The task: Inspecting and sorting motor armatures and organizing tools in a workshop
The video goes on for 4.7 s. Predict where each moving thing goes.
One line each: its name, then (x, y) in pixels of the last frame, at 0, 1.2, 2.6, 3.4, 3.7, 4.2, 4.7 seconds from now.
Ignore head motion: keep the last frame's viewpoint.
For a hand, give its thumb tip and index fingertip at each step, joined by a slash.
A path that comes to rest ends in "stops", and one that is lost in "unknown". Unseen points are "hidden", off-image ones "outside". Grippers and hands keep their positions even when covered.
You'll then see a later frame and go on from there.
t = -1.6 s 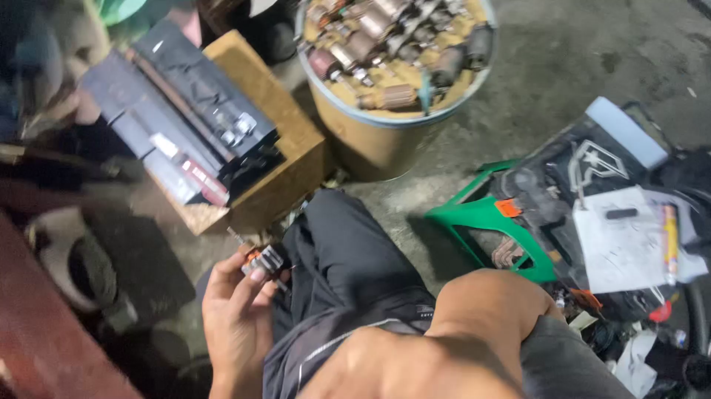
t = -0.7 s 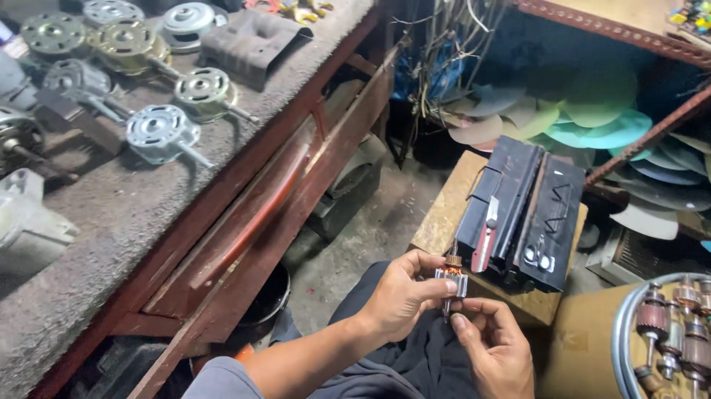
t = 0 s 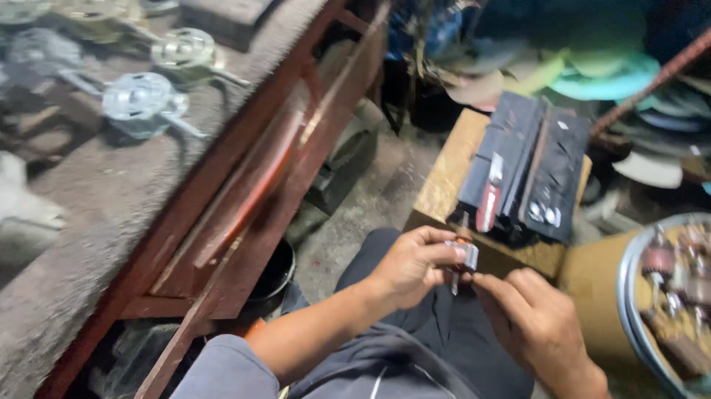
small copper-wound motor armature: (462, 255) (476, 274) (476, 280) (471, 285) (470, 283) (469, 271) (473, 267)
left hand: (455, 253)/(456, 240) (481, 276)/(469, 262) (480, 290)/(480, 257) (455, 283)/(474, 259) (454, 280)/(474, 258) (449, 269)/(474, 250) (456, 264)/(475, 248)
right hand: (486, 295)/(479, 278) (501, 270)/(500, 267) (500, 275)/(498, 273) (500, 280)/(499, 279) (496, 285)/(495, 280) (497, 291)/(491, 284) (499, 296)/(490, 289)

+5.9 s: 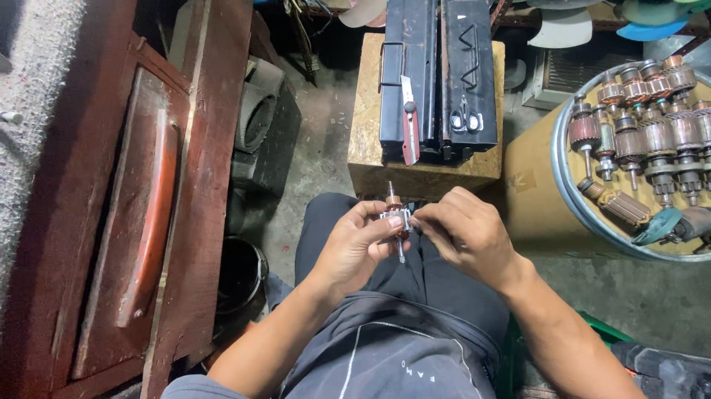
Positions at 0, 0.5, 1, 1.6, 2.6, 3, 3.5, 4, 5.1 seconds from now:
small copper-wound motor armature: (397, 219) (400, 226) (402, 228) (404, 229) (406, 236) (400, 232) (396, 216) (393, 212) (399, 220)
left hand: (403, 218)/(390, 206) (410, 233)/(395, 207) (414, 241)/(400, 208) (409, 237)/(404, 206) (394, 239)/(405, 206) (382, 234)/(398, 204) (378, 220)/(395, 193) (374, 216)/(391, 193) (405, 220)/(397, 212)
right hand: (419, 213)/(416, 214) (423, 214)/(423, 216) (424, 216)/(425, 219) (424, 214)/(428, 215) (430, 222)/(432, 212) (422, 227)/(421, 222) (428, 236)/(422, 233) (428, 238)/(418, 232) (422, 220)/(418, 219)

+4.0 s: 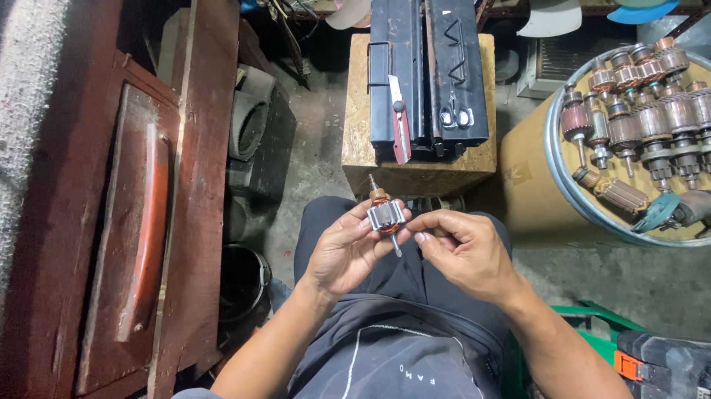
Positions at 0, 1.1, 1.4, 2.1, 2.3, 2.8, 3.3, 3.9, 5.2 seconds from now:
small copper-wound motor armature: (386, 215) (392, 223) (393, 225) (396, 230) (396, 232) (400, 235) (398, 237) (387, 221) (388, 222)
left hand: (368, 220)/(383, 196) (399, 222)/(391, 214) (400, 224)/(392, 215) (408, 241)/(395, 213) (407, 244)/(398, 214) (395, 244)/(397, 210) (384, 244)/(389, 213) (370, 228)/(385, 198) (394, 225)/(382, 210)
right hand: (421, 239)/(412, 234) (414, 221)/(411, 221) (410, 216)/(412, 216) (413, 214)/(417, 218) (412, 216)/(418, 221) (419, 218)/(424, 219) (421, 224)/(420, 220) (421, 234)/(413, 232) (411, 223)/(407, 221)

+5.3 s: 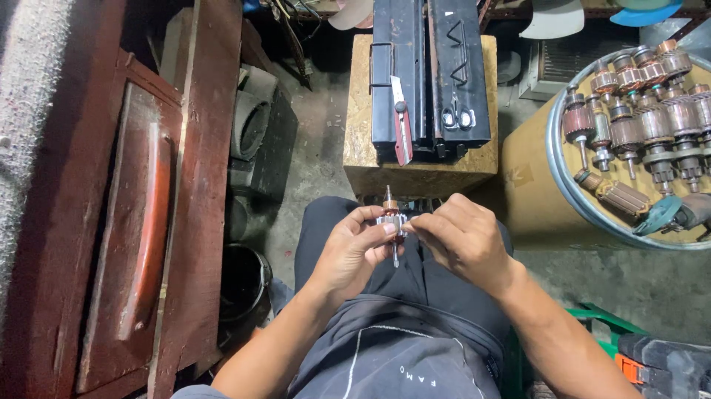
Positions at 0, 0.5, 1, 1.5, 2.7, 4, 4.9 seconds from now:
left hand: (397, 228)/(386, 212) (404, 234)/(391, 211) (406, 239)/(394, 212) (397, 244)/(395, 212) (374, 232)/(390, 202) (388, 222)/(383, 209) (406, 242)/(390, 215)
right hand: (414, 223)/(411, 221) (416, 214)/(420, 213) (415, 213)/(420, 218) (419, 218)/(427, 224) (416, 232)/(413, 227) (418, 240)/(409, 239) (418, 216)/(420, 218)

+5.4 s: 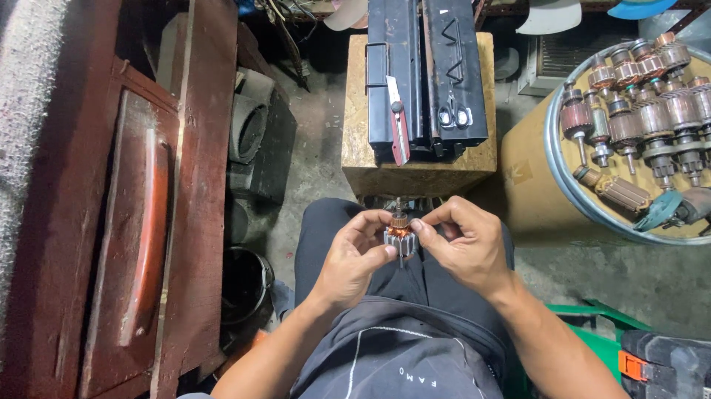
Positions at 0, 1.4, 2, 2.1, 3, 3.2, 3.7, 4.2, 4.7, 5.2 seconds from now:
small copper-wound motor armature: (400, 238) (387, 225) (388, 220) (388, 219) (392, 229) (395, 232) (398, 238) (400, 241) (397, 242) (386, 227)
left hand: (403, 251)/(397, 217) (369, 233)/(384, 205) (374, 225)/(385, 208) (380, 221)/(385, 208) (407, 240)/(388, 213) (407, 247)/(393, 212) (406, 256)/(398, 221) (396, 257)/(396, 218) (389, 256)/(392, 218) (373, 237)/(386, 201)
right hand: (417, 227)/(424, 229) (418, 240)/(409, 236) (415, 239)/(406, 232) (416, 237)/(406, 235) (413, 221)/(411, 221) (414, 219)/(414, 221) (419, 224)/(419, 224) (418, 227)/(423, 228) (420, 228)/(425, 228) (414, 237)/(407, 231)

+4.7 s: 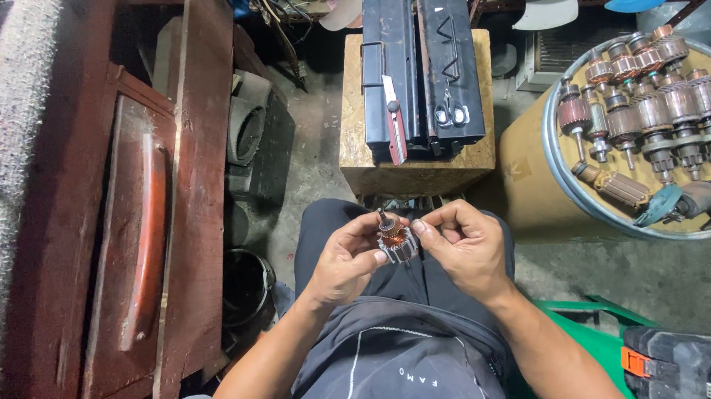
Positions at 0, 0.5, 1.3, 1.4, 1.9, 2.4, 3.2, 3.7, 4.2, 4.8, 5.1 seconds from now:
small copper-wound motor armature: (397, 243) (385, 228) (387, 224) (388, 226) (389, 231) (392, 236) (399, 241) (398, 242) (394, 240) (382, 223) (384, 221)
left hand: (388, 257)/(391, 219) (373, 237)/(385, 202) (377, 229)/(381, 207) (383, 227)/(383, 208) (396, 236)/(385, 215) (404, 246)/(390, 216) (399, 252)/(396, 213) (385, 253)/(392, 216) (377, 247)/(389, 212) (365, 231)/(383, 198) (367, 227)/(384, 200)
right hand: (419, 228)/(424, 229) (413, 238)/(406, 232) (416, 241)/(407, 238) (418, 244)/(404, 241) (415, 233)/(409, 231) (414, 222)/(416, 222) (416, 227)/(421, 229) (421, 227)/(426, 228) (423, 229)/(426, 228) (417, 240)/(407, 235) (415, 236)/(406, 235)

